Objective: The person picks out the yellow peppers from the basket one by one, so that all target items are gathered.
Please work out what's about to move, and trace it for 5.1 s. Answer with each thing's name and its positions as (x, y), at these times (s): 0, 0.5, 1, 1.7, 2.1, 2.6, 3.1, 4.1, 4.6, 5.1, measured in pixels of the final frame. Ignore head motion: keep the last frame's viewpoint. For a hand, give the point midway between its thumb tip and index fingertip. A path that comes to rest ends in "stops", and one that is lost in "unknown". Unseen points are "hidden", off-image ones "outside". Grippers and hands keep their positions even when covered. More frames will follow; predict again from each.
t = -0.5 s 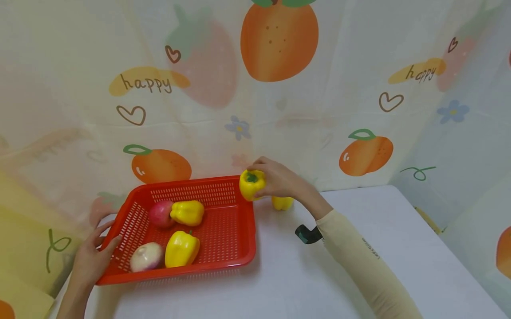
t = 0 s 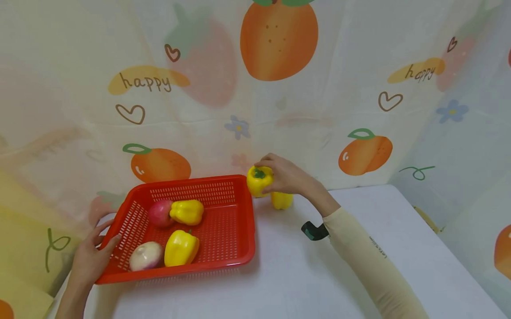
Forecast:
small yellow bell pepper: (259, 181) (268, 178) (281, 175) (297, 176) (304, 176) (307, 179) (309, 186) (305, 193) stops
right hand: (254, 180) (263, 178) (275, 176) (292, 175) (298, 176) (301, 179) (303, 185) (300, 193) stops

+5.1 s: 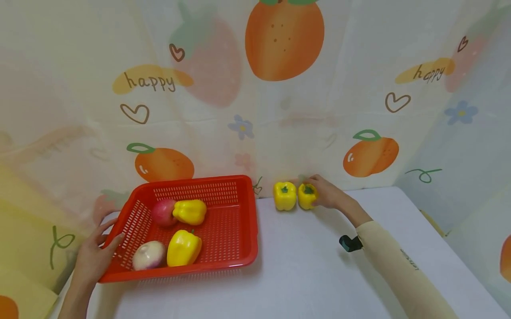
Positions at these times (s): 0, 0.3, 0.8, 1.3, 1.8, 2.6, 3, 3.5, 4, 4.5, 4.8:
right hand: (302, 194) (304, 193) (304, 189) (300, 185) (298, 183) (287, 182) (276, 184) (264, 184) (256, 184) (249, 185) (243, 187)

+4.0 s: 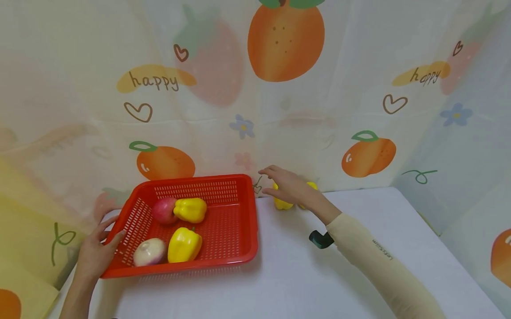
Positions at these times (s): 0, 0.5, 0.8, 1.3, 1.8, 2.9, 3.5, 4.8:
right hand: (256, 183) (249, 183) (244, 185) (235, 189) (227, 189) (210, 195) (197, 206) (184, 235)

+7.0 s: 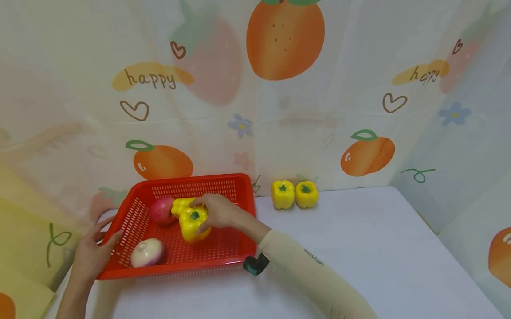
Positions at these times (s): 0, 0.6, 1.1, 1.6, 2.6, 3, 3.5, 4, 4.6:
large yellow bell pepper: (195, 223) (206, 216) (215, 207) (223, 197) (248, 181) (261, 179) (272, 179) (284, 177) (299, 177)
right hand: (189, 218) (199, 211) (209, 203) (217, 192) (243, 176) (256, 174) (267, 175) (280, 173) (294, 172)

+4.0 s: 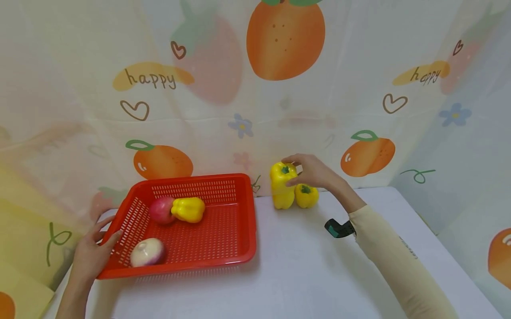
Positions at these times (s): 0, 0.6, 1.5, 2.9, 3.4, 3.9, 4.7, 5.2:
large yellow bell pepper: (283, 177) (299, 177) hidden (330, 186) (330, 191) stops
right hand: (279, 173) (294, 173) unknown

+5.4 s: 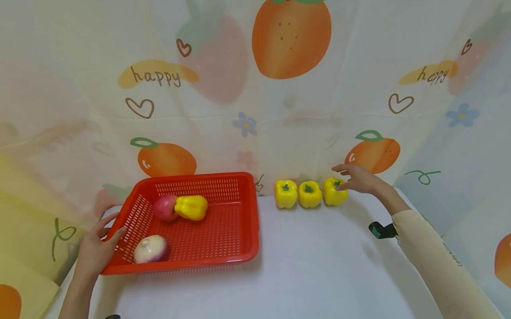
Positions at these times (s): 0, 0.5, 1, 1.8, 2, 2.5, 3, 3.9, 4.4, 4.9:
right hand: (328, 179) (317, 176) (305, 175) (292, 178) (288, 179) (280, 180) (274, 181) (260, 182) (250, 182) (236, 183)

